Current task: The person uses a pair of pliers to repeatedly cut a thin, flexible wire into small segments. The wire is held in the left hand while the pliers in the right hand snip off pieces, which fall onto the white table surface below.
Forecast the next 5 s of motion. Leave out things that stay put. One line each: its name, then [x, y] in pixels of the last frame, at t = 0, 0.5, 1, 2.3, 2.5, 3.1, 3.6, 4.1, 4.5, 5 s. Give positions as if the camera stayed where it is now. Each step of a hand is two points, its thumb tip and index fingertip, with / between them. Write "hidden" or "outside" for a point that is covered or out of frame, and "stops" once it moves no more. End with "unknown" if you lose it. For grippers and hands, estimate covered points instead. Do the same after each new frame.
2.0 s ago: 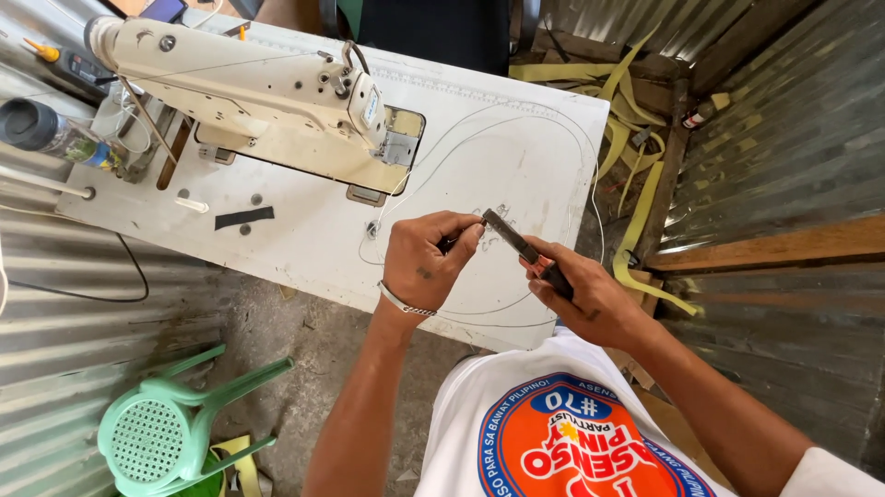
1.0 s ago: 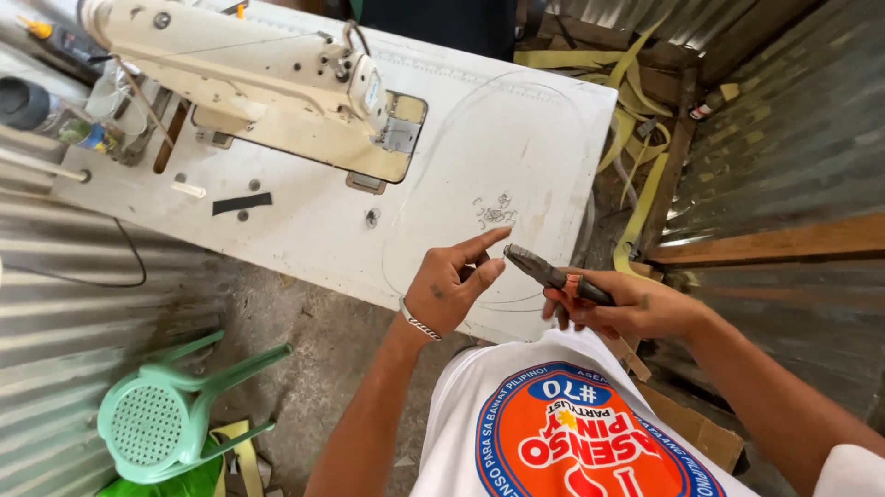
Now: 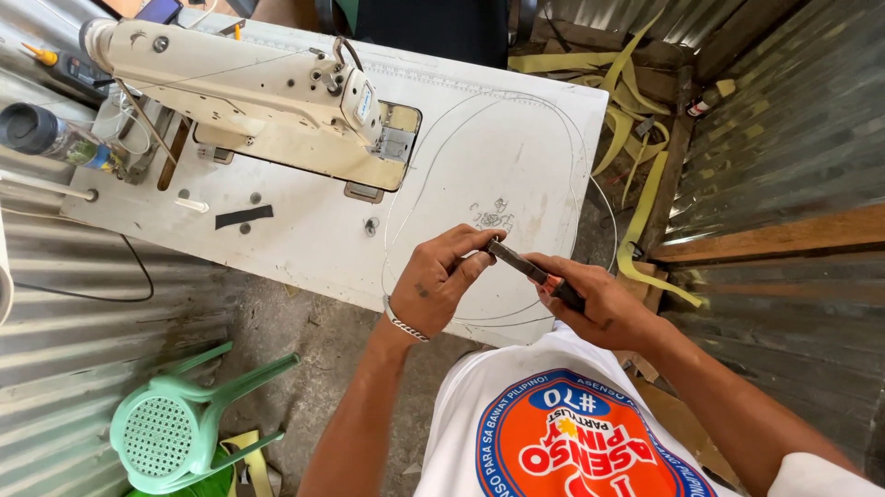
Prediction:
pliers with red and black handles: [538, 275] [530, 295] [543, 291] [521, 274] [526, 277] [532, 286] [529, 264] [537, 261] [528, 264] [530, 271]
loop of thin metal wire: [526, 179] [554, 163] [508, 186] [498, 181] [500, 176] [514, 161] [496, 172] stops
left hand: [485, 253]/[501, 232] [483, 269]/[483, 270] [507, 266]/[501, 264] [495, 256]/[493, 260] [491, 251]/[491, 253] [487, 251]/[479, 270] [502, 254]/[493, 261] [485, 249]/[491, 242] [482, 242]/[488, 236] [484, 248]/[495, 229]
right hand: [547, 299]/[520, 257] [553, 318]/[523, 329] [546, 324]/[533, 281] [528, 300]/[520, 285] [533, 308]/[522, 269] [533, 303]/[523, 295] [537, 297]/[533, 269] [545, 290]/[536, 256] [539, 298]/[526, 256] [541, 295]/[521, 271]

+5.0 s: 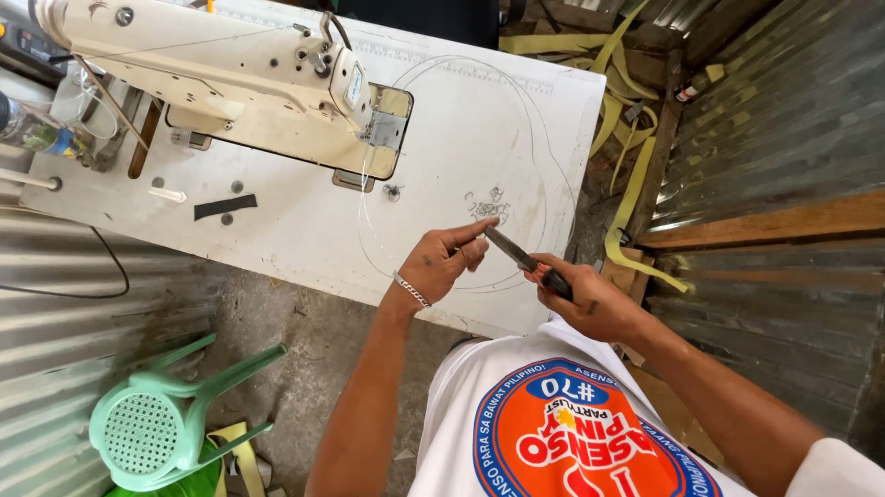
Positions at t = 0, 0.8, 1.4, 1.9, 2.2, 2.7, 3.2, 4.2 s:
pliers with red and black handles: [531, 264] [543, 264] [541, 267] [550, 275] [539, 291] [544, 284] [534, 279] [530, 272]
loop of thin metal wire: [498, 159] [509, 163] [513, 169] [509, 171] [531, 146] [499, 172] [498, 180] [493, 176]
left hand: [485, 241]/[495, 221] [488, 246]/[502, 222] [492, 246]/[504, 225] [494, 263]/[505, 242] [490, 272]/[490, 264] [510, 268]/[507, 265] [506, 265]/[503, 264] [492, 254]/[491, 251]
right hand: [543, 289]/[522, 264] [554, 301]/[530, 259] [556, 295]/[530, 248] [557, 304]/[534, 292] [564, 321]/[542, 320] [550, 317]/[538, 279] [532, 306]/[534, 308] [545, 299]/[534, 275]

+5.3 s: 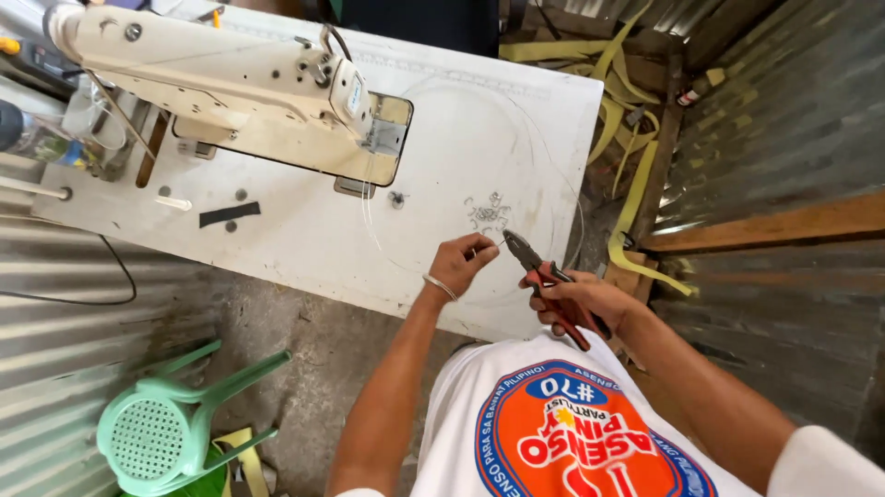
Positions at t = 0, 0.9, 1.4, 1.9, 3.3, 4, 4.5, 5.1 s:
pliers with red and black handles: [541, 276] [531, 257] [528, 257] [531, 258] [534, 270] [543, 283] [529, 278] [518, 270]
left hand: [496, 250]/[496, 249] [484, 248]/[490, 240] [478, 240]/[486, 231] [479, 242]/[485, 232] [489, 253]/[497, 230] [494, 273]/[490, 270] [504, 266]/[498, 261] [493, 256]/[492, 253]
right hand: [541, 293]/[530, 286] [544, 294]/[529, 257] [540, 290]/[527, 247] [546, 283]/[522, 243] [543, 295]/[523, 252] [557, 311]/[534, 274] [534, 306]/[524, 280] [523, 300]/[519, 293]

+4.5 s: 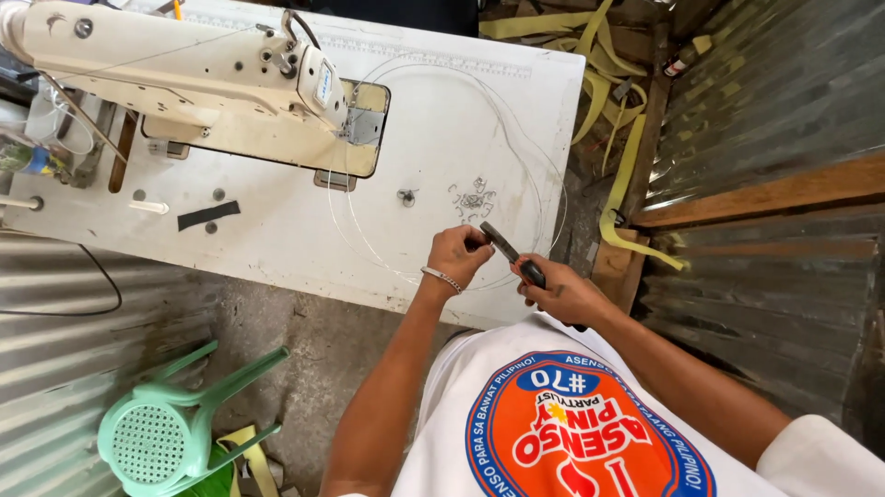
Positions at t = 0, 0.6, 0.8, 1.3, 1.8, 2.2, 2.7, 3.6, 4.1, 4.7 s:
pliers with red and black handles: [517, 260] [506, 253] [513, 259] [514, 264] [500, 254] [519, 229] [508, 236] [506, 254] [517, 244] [521, 244]
loop of thin metal wire: [491, 159] [485, 158] [489, 159] [489, 148] [490, 157] [478, 155] [483, 142] [487, 144] [494, 153] [494, 163]
left hand: [492, 249]/[486, 244] [480, 240]/[478, 237] [473, 237]/[473, 232] [474, 235]/[460, 243] [464, 247]/[463, 254] [462, 239]/[466, 234] [455, 217]/[463, 208] [457, 231]/[464, 207] [461, 221]/[475, 199] [470, 220]/[480, 201]
right hand: [524, 288]/[513, 262] [512, 283]/[508, 275] [523, 291]/[510, 254] [514, 282]/[509, 276] [516, 281]/[510, 258] [528, 255]/[520, 231] [518, 273]/[499, 229] [514, 287]/[491, 278] [532, 284]/[505, 230] [533, 276]/[511, 223]

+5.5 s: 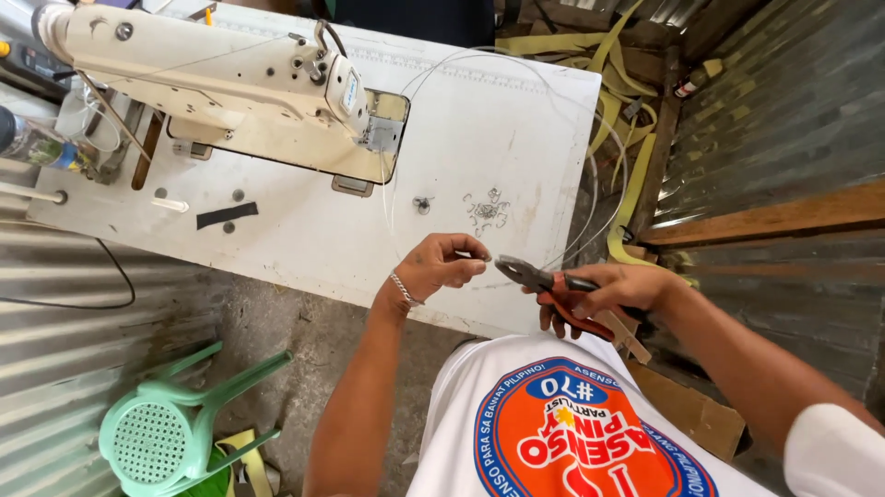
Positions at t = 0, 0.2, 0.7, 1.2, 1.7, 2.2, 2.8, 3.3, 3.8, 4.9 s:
pliers with red and black handles: [549, 286] [547, 280] [531, 276] [527, 275] [528, 276] [532, 280] [521, 250] [549, 244] [542, 231] [555, 227]
loop of thin metal wire: [539, 152] [510, 169] [510, 174] [504, 180] [504, 181] [506, 174] [494, 167] [492, 171] [522, 142] [542, 111]
left hand: [484, 265]/[484, 260] [499, 267]/[494, 265] [506, 266]/[500, 264] [506, 264]/[501, 267] [491, 258]/[491, 255] [490, 241]/[482, 249] [490, 255]/[491, 255] [484, 243]/[489, 236] [490, 219]/[493, 216] [505, 218]/[512, 196]
right hand: [579, 310]/[548, 307] [559, 313]/[538, 274] [534, 308]/[524, 280] [529, 300]/[531, 303] [539, 308]/[523, 275] [531, 297]/[518, 290] [531, 278]/[525, 252] [568, 288]/[552, 266] [561, 260]/[534, 221] [574, 257]/[539, 213]

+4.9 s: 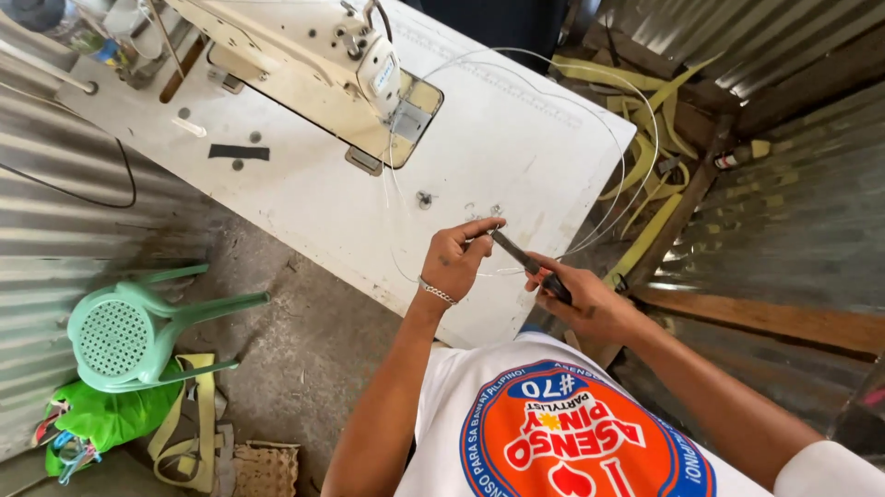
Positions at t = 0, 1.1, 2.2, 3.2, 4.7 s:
pliers with red and black handles: [532, 265] [540, 265] [533, 277] [522, 275] [509, 264]
loop of thin metal wire: [553, 152] [537, 175] [571, 135] [499, 199] [498, 197]
left hand: [487, 242]/[501, 223] [488, 243]/[502, 223] [487, 243]/[490, 238] [496, 253]/[492, 255] [484, 252]/[479, 258]
right hand: [540, 299]/[522, 247] [549, 289]/[531, 239] [547, 305]/[525, 304] [525, 307]/[513, 292] [517, 295]/[515, 292]

